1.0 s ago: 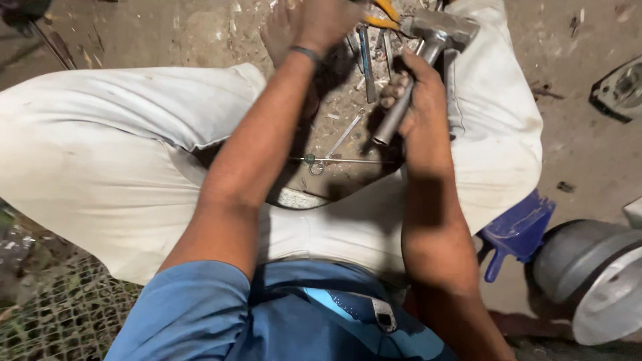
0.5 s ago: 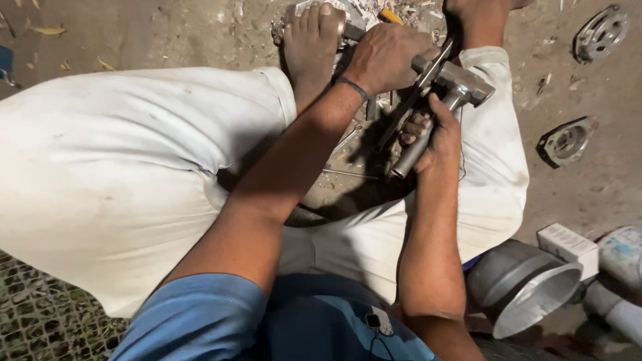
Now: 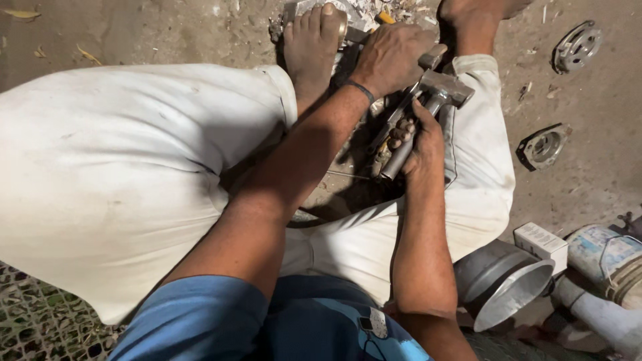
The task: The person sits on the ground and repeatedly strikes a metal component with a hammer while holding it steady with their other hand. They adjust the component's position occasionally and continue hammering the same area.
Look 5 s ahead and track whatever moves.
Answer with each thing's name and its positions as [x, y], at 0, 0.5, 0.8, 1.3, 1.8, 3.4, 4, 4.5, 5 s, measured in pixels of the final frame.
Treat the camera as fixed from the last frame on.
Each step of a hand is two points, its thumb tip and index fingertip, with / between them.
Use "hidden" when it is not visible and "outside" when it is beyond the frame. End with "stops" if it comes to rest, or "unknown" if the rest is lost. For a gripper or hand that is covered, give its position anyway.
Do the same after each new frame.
steel-handled sledge hammer: [431, 108] [430, 106] [500, 106] [595, 142] [451, 122] [436, 122] [462, 132] [453, 131] [450, 128]
steel chisel: [391, 47] [392, 45] [387, 42] [383, 39] [379, 32] hidden [385, 62] stops
cast metal motor component: [341, 12] [341, 12] [341, 12] [341, 12] hidden hidden [348, 30] stops
left hand: [429, 58]/[429, 44] [424, 53]/[425, 42] [410, 49]/[420, 44] [410, 42]/[416, 38] [415, 45]/[422, 15] unknown
right hand: [415, 102]/[412, 107] [414, 102]/[411, 114] [455, 99]/[454, 110] [552, 128]/[547, 144] [410, 124]/[415, 133] [405, 128]/[409, 139] [432, 126]/[432, 139] [425, 126]/[425, 138] [420, 129]/[422, 141]

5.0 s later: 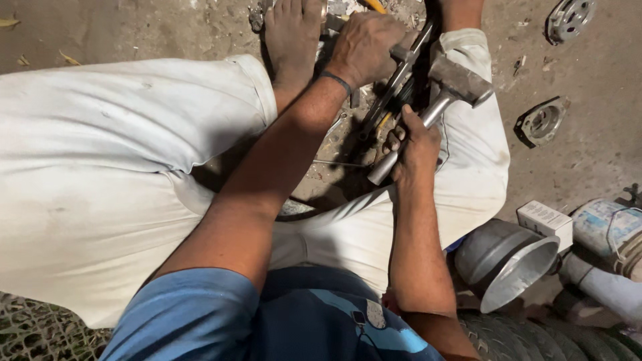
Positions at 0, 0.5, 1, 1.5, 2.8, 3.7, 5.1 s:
steel-handled sledge hammer: [439, 105] [419, 84] [432, 102] [447, 122] [439, 111] [553, 111] [552, 137]
steel chisel: [368, 39] [362, 37] [361, 40] [360, 49] [366, 26] [366, 15] [361, 35]
left hand: [407, 36]/[394, 42] [387, 41]/[393, 33] [380, 44]/[381, 40] [383, 57]/[391, 53] [402, 16]/[393, 25] [394, 17]/[394, 6] [398, 22]/[381, 37]
right hand: [408, 109]/[412, 120] [385, 102]/[396, 108] unknown

